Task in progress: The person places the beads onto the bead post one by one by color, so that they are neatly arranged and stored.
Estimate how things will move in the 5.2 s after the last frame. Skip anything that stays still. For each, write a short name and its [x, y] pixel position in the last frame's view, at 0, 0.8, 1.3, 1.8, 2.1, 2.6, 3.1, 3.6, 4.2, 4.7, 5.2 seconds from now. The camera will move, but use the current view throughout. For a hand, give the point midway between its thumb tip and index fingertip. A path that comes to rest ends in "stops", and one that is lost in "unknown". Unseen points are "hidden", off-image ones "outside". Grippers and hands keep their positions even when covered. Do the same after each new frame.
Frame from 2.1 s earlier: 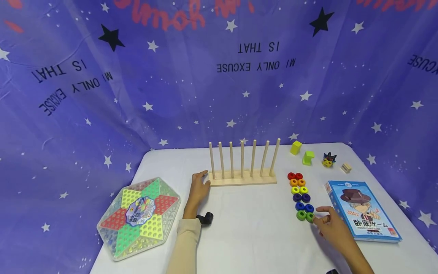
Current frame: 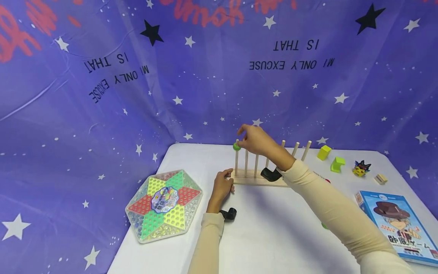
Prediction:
green bead: [237, 146] [236, 174] stops
green bead: [324, 225] [324, 225] [328, 221] [325, 196] [292, 149] [241, 134] [238, 137] [237, 170] stops
blue bead: [336, 216] [336, 216] [336, 216] [336, 216] [336, 216] [336, 216] [336, 216] [336, 216] [335, 213] [342, 203] [281, 143]
right hand: [236, 140] [347, 203] [326, 222] [322, 195] [289, 153] [237, 137] [235, 140] [271, 132] [338, 211] [340, 201] [282, 144]

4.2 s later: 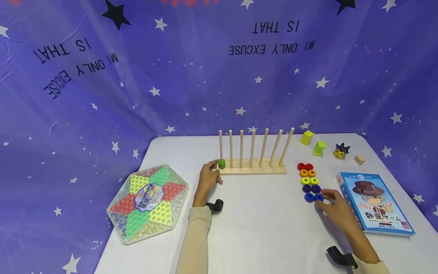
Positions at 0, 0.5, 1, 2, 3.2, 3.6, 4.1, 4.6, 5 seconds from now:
blue bead: [318, 198] [325, 188] [264, 133] [231, 166] stops
blue bead: [309, 197] [309, 197] hidden hidden [309, 197] [313, 194] [295, 143] [239, 124] [232, 128]
right hand: [321, 196] [323, 186] [264, 134] [236, 125] [311, 196] [314, 194] [295, 144] [237, 125] [230, 129]

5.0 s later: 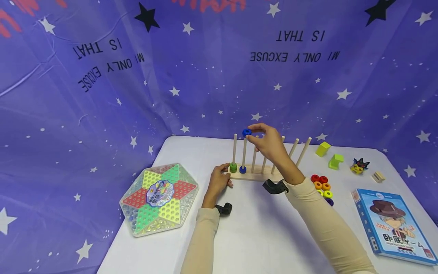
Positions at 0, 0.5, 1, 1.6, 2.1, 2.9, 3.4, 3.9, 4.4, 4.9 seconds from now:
blue bead: [247, 132] [243, 166] stops
dark purple bead: [329, 202] [329, 202] [329, 202] [329, 201] [332, 197] [271, 133] [258, 135] [253, 171] stops
right hand: [246, 133] [250, 131] [328, 157] [332, 201] [332, 196] [272, 134] [257, 135] [281, 141] [326, 191] [322, 202]

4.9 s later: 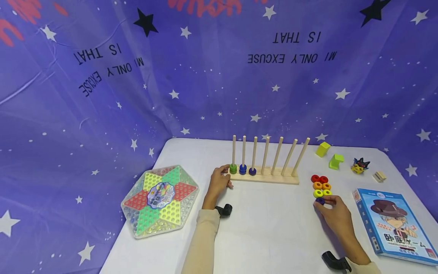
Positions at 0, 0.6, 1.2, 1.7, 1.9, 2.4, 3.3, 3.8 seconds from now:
dark purple bead: [320, 201] [304, 176] [261, 135] [256, 135] [255, 147] [253, 167] stops
yellow bead: [326, 193] [326, 193] [326, 193] [326, 193] [326, 193] [326, 193] [327, 192] [327, 153]
right hand: [322, 202] [303, 174] [260, 136] [255, 135] [256, 135] [318, 152] [328, 193] [327, 152]

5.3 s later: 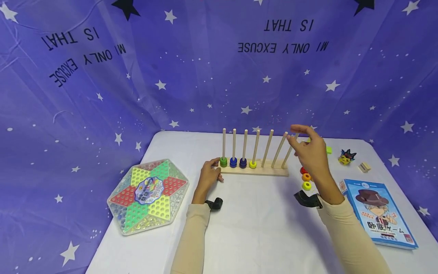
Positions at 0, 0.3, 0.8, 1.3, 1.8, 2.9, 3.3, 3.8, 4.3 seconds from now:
yellow bead: [307, 186] [307, 186] [307, 185] [312, 173] [298, 132] [253, 161] stops
right hand: [290, 132] [314, 160] [309, 185] [314, 172] [299, 131] [271, 125] [314, 140] [317, 174] [318, 168]

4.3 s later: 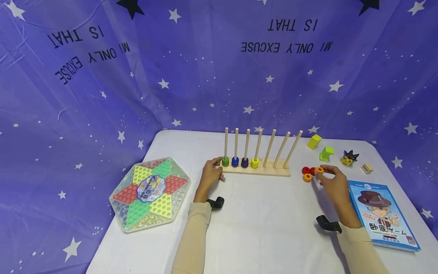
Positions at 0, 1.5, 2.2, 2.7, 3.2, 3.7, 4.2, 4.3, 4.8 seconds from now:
orange bead: [319, 171] [264, 165] stops
orange bead: [307, 177] [307, 177] [307, 177] [307, 177] [317, 147] [292, 127] [275, 127] [274, 130] [265, 161]
right hand: [320, 168] [292, 125] [316, 170] [308, 177] [318, 146] [293, 127] [275, 127] [276, 127] [315, 132]

